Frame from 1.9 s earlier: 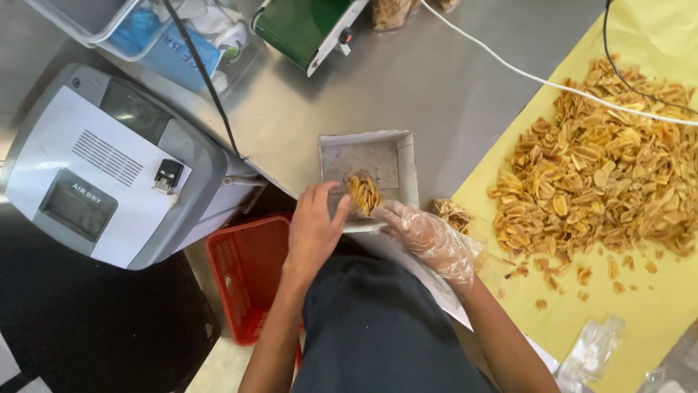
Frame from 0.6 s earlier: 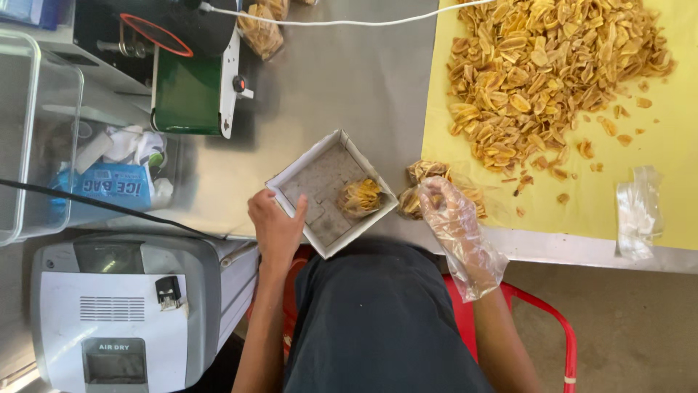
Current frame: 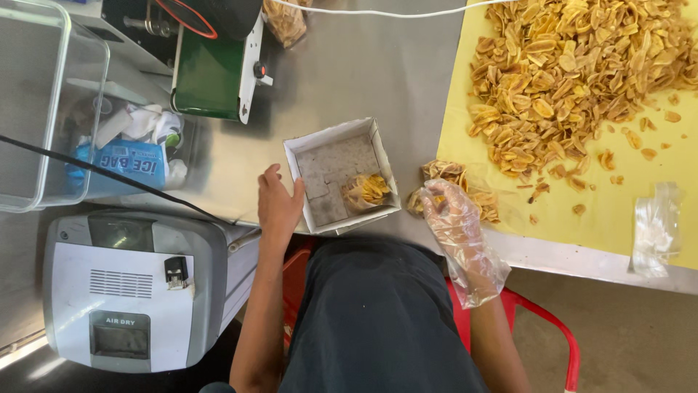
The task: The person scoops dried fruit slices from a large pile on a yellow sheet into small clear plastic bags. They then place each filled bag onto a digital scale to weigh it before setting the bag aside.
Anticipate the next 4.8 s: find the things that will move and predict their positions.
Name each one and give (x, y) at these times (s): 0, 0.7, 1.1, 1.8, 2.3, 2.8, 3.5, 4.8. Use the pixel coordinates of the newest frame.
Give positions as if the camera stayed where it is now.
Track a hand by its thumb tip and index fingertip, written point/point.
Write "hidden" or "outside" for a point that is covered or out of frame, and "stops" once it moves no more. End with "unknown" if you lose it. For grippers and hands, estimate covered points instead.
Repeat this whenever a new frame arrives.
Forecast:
clear bag of dried fruit slices: (366, 192) (364, 194) (365, 192) (364, 193) (356, 187) (356, 189) stops
left hand: (299, 181)/(276, 166) (346, 197)/(347, 180) (350, 195)/(354, 185) (358, 201)/(356, 177) (356, 209)/(361, 180) (355, 205)/(363, 178) (339, 202)/(336, 174) (328, 190)/(322, 169)
right hand: (423, 195)/(428, 183) (424, 191)/(426, 178) (423, 190)/(424, 177) (367, 190)/(362, 186) (366, 197)/(367, 192) (363, 197)/(362, 194) (408, 172)/(415, 173) (390, 174)/(389, 171)

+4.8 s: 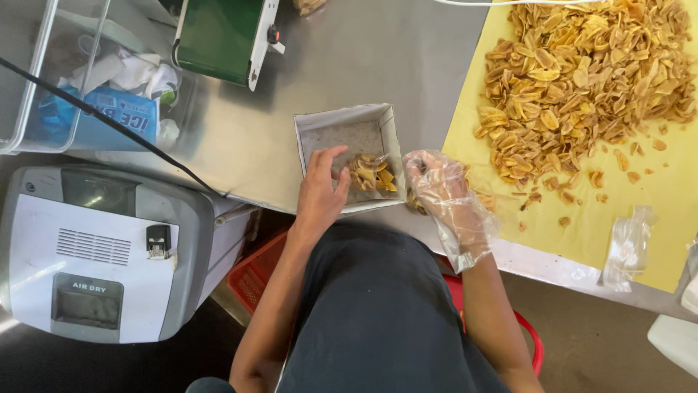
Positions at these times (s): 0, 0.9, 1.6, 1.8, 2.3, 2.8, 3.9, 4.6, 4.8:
clear bag of dried fruit slices: (371, 175) (371, 175) (389, 175) (393, 177) (400, 176) (395, 171) (427, 170) (406, 174) (405, 182)
left hand: (347, 170)/(345, 147) (338, 175)/(334, 153) (369, 176)/(390, 166) (370, 176)/(396, 169) (380, 185)/(398, 186) (376, 185)/(389, 183) (395, 190)/(403, 178) (377, 187)/(397, 178) (388, 189)/(405, 184)
right hand: (414, 163)/(412, 160) (403, 186)/(403, 189) (532, 201)/(546, 192) (528, 205)/(540, 194) (520, 214)/(532, 201) (489, 191)/(494, 178) (550, 202)/(552, 201) (508, 216)/(512, 205) (514, 237)/(521, 224)

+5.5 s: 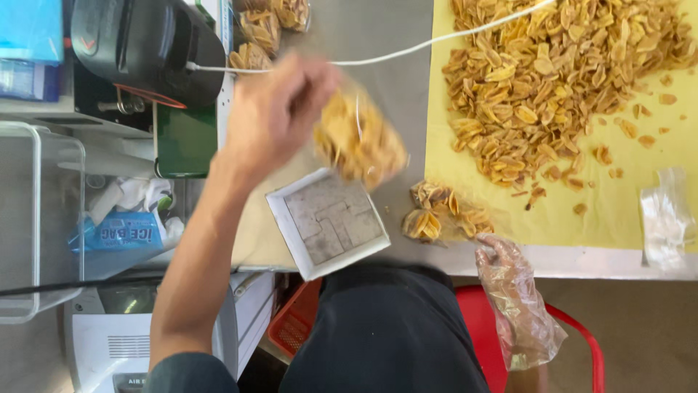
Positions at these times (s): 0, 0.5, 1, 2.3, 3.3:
clear bag of dried fruit slices: (358, 136) (287, 21) (286, 21) (261, 73) (261, 73)
clear bag of dried fruit slices: (435, 198) (435, 198) (435, 198) (337, 220) (343, 228)
left hand: (328, 87)/(323, 81) (296, 5)/outside (283, 22)/(274, 4) (316, 256)/(326, 226) (294, 269)/(290, 256)
right hand: (480, 252)/(483, 236) (488, 238)/(492, 224) (504, 183)/(498, 169) (371, 245)/(370, 236) (482, 159)/(516, 121)

